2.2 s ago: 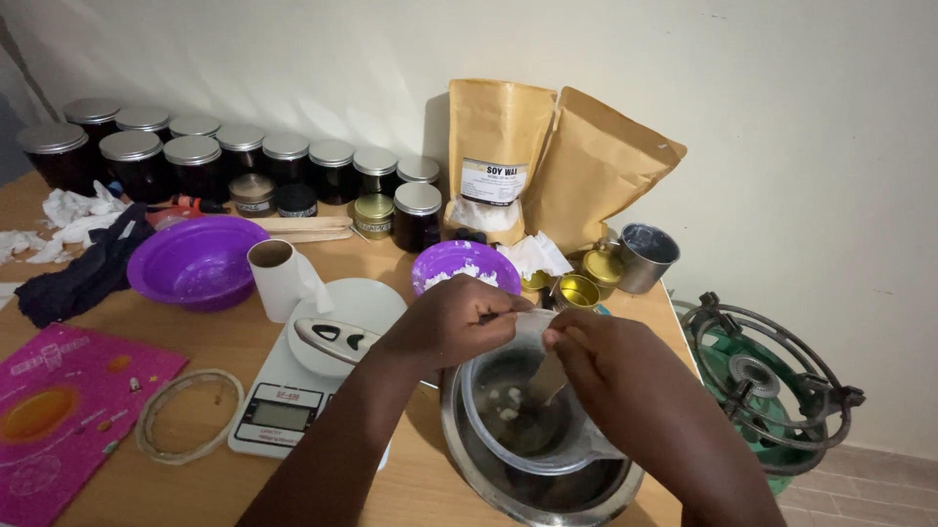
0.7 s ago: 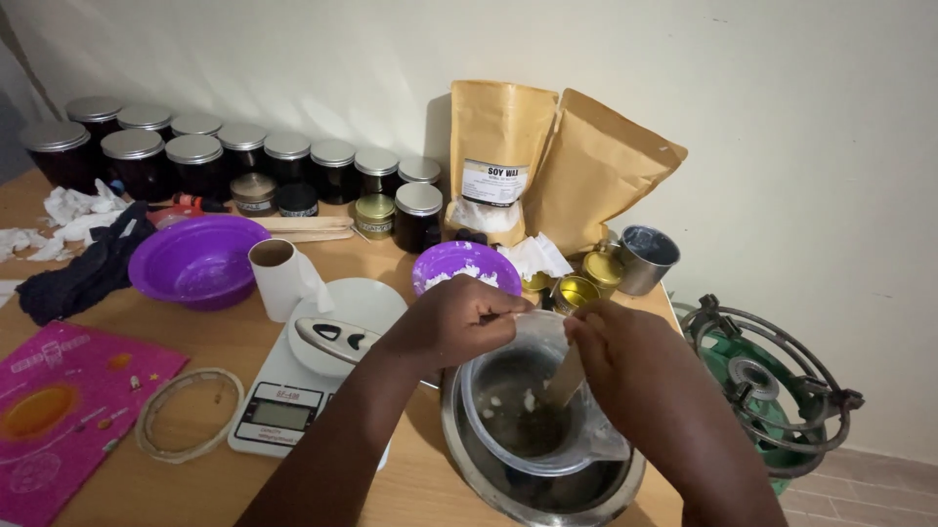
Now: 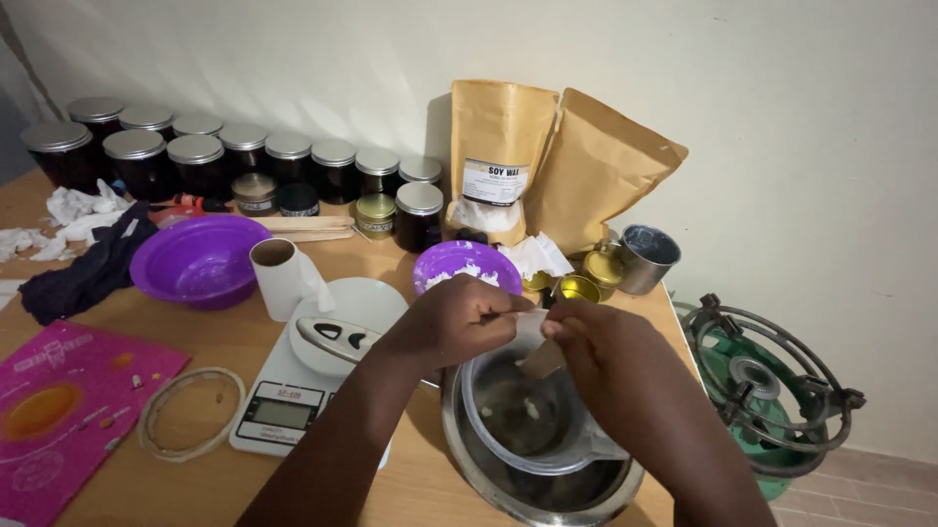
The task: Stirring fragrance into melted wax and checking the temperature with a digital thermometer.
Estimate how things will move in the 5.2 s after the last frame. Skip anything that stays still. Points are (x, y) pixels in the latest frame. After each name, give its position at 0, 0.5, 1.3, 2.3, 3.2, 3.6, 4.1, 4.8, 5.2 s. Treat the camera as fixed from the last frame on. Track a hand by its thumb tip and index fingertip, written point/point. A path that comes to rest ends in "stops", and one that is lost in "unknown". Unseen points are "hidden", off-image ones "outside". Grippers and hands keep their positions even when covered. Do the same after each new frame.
wooden stirring stick: (545, 357) (523, 389) (520, 389) (522, 372) (559, 394) (546, 352) (562, 350) (627, 320) (701, 305)
right hand: (549, 327)/(545, 336) (522, 345)/(516, 373) (520, 341)/(526, 380) (521, 343)/(503, 350) (549, 344)/(558, 382) (558, 334)/(549, 348) (567, 317)/(557, 334) (687, 262)/(651, 287) (787, 255)/(740, 270)

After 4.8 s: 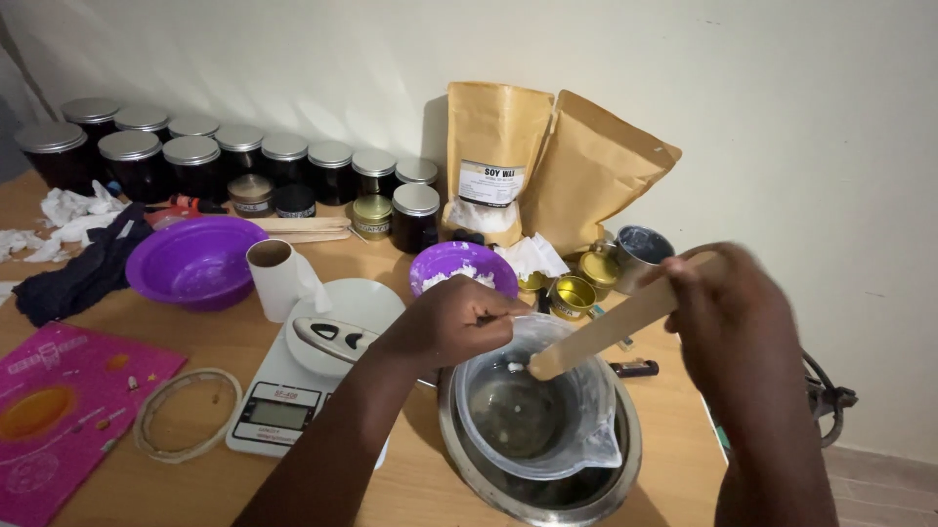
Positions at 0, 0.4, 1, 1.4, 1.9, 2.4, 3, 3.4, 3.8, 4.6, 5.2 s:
wooden stirring stick: (623, 318) (696, 303) (622, 338) (703, 304) (674, 337) (605, 329) (621, 337) (580, 327) (599, 335) (606, 310) (613, 344)
clear plastic measuring jug: (531, 400) (533, 400) (531, 400) (535, 396) (538, 391) (534, 395) (542, 383) (533, 393) stops
left hand: (505, 324)/(533, 315) (502, 329)/(534, 311) (508, 329)/(532, 313) (501, 325)/(530, 324) (505, 321)/(529, 310) (505, 321)/(504, 336) (503, 315)/(475, 330) (503, 315)/(478, 341) (505, 316)/(464, 324) stops
right hand: (681, 261)/(646, 285) (779, 253)/(733, 268) (661, 277)/(649, 276) (770, 244)/(759, 261) (708, 288)/(701, 294) (641, 272)/(630, 294) (662, 280)/(640, 289) (618, 267)/(607, 267) (629, 272)/(605, 312) (646, 254)/(618, 276) (651, 274)/(635, 282)

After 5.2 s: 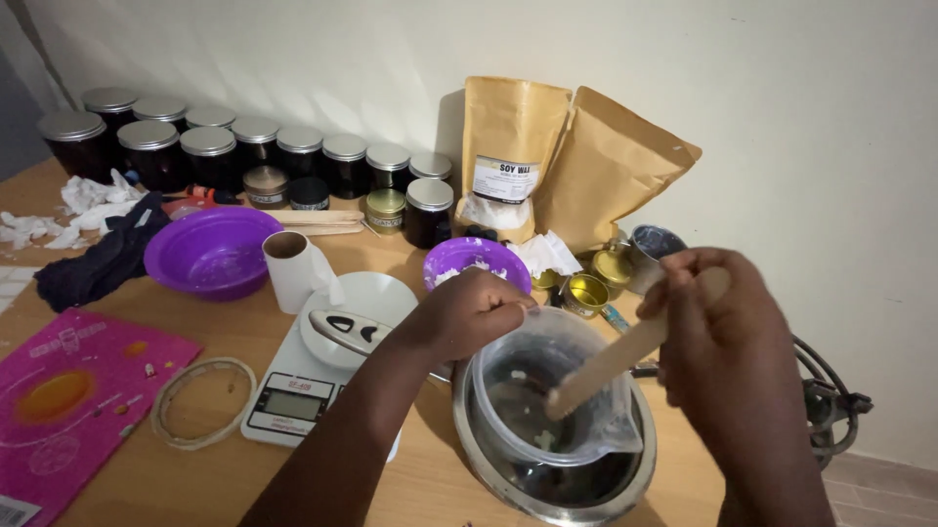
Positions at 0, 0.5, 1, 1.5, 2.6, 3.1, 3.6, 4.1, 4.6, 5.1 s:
wooden stirring stick: (638, 343) (616, 338) (574, 316) (566, 343) (653, 305) (567, 317) (627, 327) (651, 364) (588, 309) (569, 353)
clear plastic measuring jug: (550, 388) (552, 384) (546, 397) (547, 397) (556, 385) (541, 411) (549, 395) (556, 387) (548, 401) (549, 390)
left hand: (523, 310)/(482, 318) (524, 308)/(480, 319) (522, 309)/(495, 340) (529, 313)/(516, 340) (525, 314)/(485, 316) (530, 323)/(488, 329) (530, 315)/(482, 317) (525, 313)/(484, 308) (523, 315)/(487, 319) (528, 311)/(485, 316)
right hand: (679, 272)/(662, 280) (652, 280)/(631, 294) (597, 267)/(592, 273) (605, 310)/(589, 316) (677, 260)/(672, 266) (589, 298)/(583, 291) (659, 281)/(638, 284) (680, 290)/(679, 298) (598, 284)/(588, 285) (572, 308)/(577, 322)

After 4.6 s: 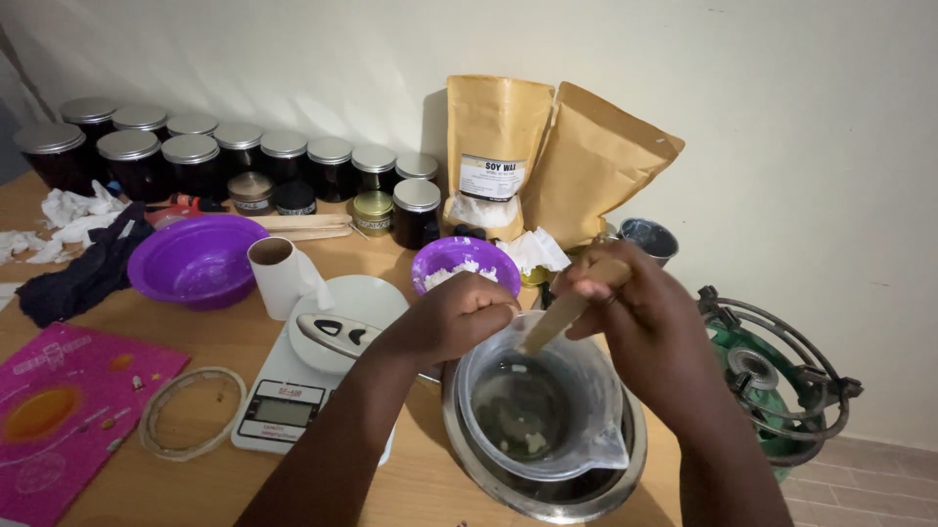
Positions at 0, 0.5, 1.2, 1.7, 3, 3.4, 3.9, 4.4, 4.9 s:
wooden stirring stick: (572, 305) (555, 349) (571, 366) (648, 301) (661, 322) (592, 315) (644, 325) (649, 321) (636, 303)
clear plastic measuring jug: (536, 398) (538, 387) stops
right hand: (581, 280)/(571, 281) (557, 304)/(562, 318) (576, 335)/(563, 351) (666, 259)/(658, 275) (684, 277)/(670, 292) (606, 286)/(592, 297) (664, 276)/(666, 283) (666, 270)/(661, 282) (644, 259)/(644, 268)

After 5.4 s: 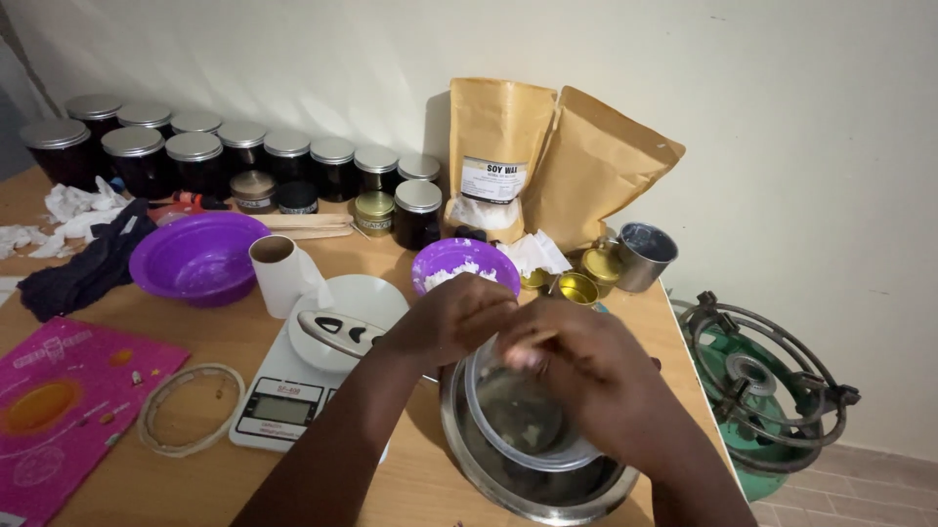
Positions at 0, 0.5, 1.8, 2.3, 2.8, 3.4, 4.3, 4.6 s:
wooden stirring stick: (525, 344) (548, 356) (749, 295) (671, 331) (664, 338) (633, 320) (692, 323) (660, 300)
clear plastic measuring jug: (536, 395) (533, 393) (540, 387) stops
left hand: (520, 308)/(482, 332) (499, 313)/(468, 319) stops
right hand: (511, 345)/(499, 357) (507, 365)/(519, 381) (848, 242)/(825, 268) (708, 292)/(691, 296) (700, 290)/(678, 301) (659, 278)/(648, 284) (739, 286)/(732, 281) (697, 259)/(696, 264)

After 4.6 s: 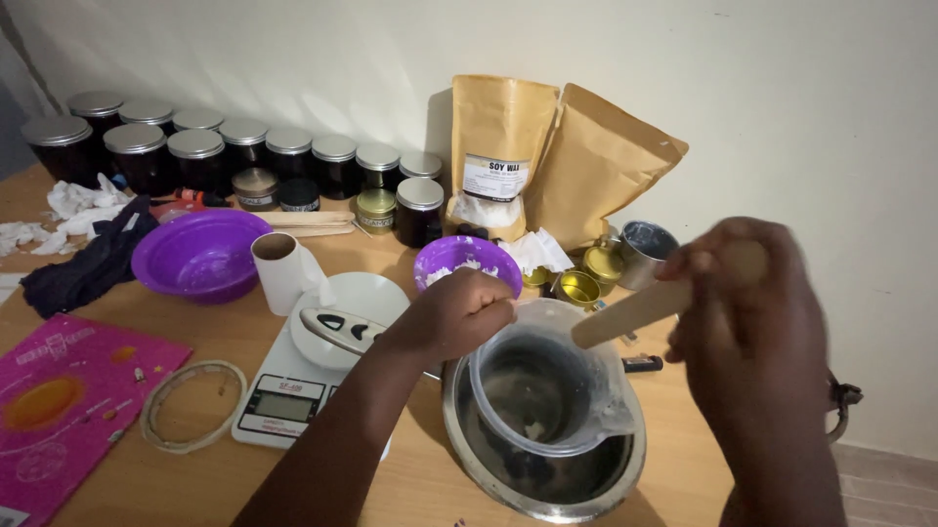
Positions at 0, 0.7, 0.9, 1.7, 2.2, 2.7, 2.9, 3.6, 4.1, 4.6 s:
wooden stirring stick: (665, 297) (526, 379) (571, 371) (549, 349) (613, 318) (729, 297) (643, 322) (766, 315) (694, 343) (546, 366)
right hand: (703, 255)/(702, 260) (520, 354)/(524, 359) (562, 349)/(567, 351) (559, 335)/(553, 340) (655, 268)/(635, 282) (813, 251)/(811, 266) (686, 283)/(680, 283) (858, 258)/(864, 242) (744, 292)/(748, 283) (574, 357)/(542, 360)

